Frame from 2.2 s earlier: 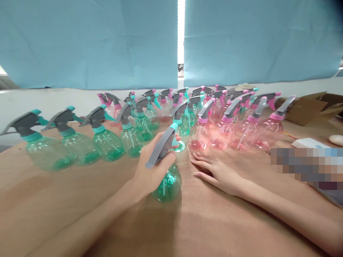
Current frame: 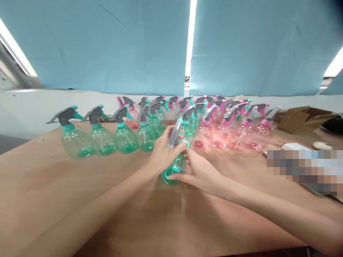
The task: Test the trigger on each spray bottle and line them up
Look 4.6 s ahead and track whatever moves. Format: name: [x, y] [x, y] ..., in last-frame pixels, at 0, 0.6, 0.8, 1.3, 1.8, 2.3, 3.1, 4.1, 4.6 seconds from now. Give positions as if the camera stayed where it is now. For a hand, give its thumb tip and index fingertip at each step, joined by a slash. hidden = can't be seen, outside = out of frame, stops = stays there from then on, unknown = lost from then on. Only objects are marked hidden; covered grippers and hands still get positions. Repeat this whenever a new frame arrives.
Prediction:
green spray bottle: [174, 158] [158, 155] [162, 146] [164, 137] [164, 134] [164, 132] [166, 128] stops
green spray bottle: [186, 130] [186, 130] [186, 130] [186, 130] [186, 130] [186, 130] [185, 132] [198, 155] [194, 162]
left hand: [183, 144]/[184, 130] [161, 153]/[155, 130] [147, 166]/[146, 152] [146, 166]/[148, 158] [146, 165]/[148, 159] [147, 163]/[148, 158] [153, 164]/[154, 162] [209, 142]/[201, 130] [205, 145]/[205, 134]
right hand: [170, 177]/[175, 151] [156, 166]/[162, 148] [157, 157]/[166, 140] [158, 145]/[170, 131] [160, 141]/[171, 127] [159, 141]/[169, 124] [179, 133]/[188, 125] [193, 165]/[195, 143] [202, 187]/[195, 148]

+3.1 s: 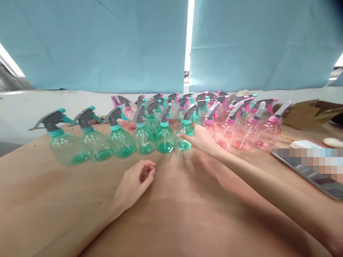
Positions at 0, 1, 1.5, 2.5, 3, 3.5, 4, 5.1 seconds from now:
green spray bottle: [186, 132] [202, 160] [198, 168] [187, 160] [188, 159] stops
left hand: [152, 171]/[154, 168] [215, 146]/[204, 132] [210, 149]/[210, 136] [198, 142]/[200, 127] [197, 143]/[201, 135] [198, 144]/[199, 143] [200, 143]/[200, 130] [203, 146]/[210, 130]
right hand: [180, 135]/[189, 125] [197, 174]/[199, 146] [208, 198]/[198, 152] [212, 183]/[201, 161] stops

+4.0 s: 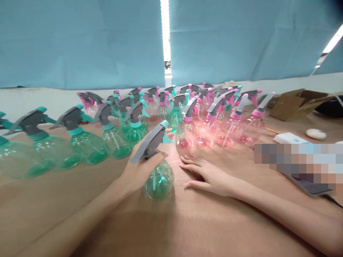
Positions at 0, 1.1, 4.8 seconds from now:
left hand: [167, 151]/[170, 133] [169, 154]/[178, 135] [165, 153]/[172, 136]

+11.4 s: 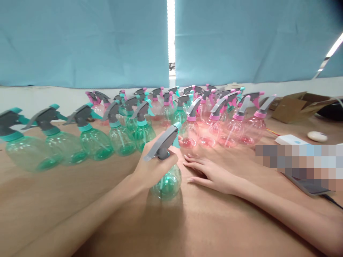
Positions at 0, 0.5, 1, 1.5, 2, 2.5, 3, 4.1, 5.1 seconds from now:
green spray bottle: [166, 170] [166, 170] [168, 172] [168, 178] [166, 145] [164, 134] [164, 131] [167, 125] [167, 125]
pink spray bottle: [190, 128] [190, 128] [190, 128] [190, 128] [190, 128] [190, 128] [190, 128] [188, 128] [185, 170]

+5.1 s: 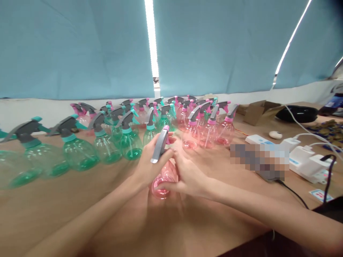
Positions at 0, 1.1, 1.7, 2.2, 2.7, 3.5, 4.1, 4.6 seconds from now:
pink spray bottle: [164, 170] [146, 176] [145, 175] [145, 175] [146, 175] [149, 174] stops
left hand: [173, 148]/[174, 136] [152, 158]/[158, 146] [151, 156]/[153, 152] [153, 157]/[157, 146] [160, 159]/[162, 139] [159, 160]/[161, 141] stops
right hand: [157, 190]/[162, 154] [172, 178]/[168, 165] stops

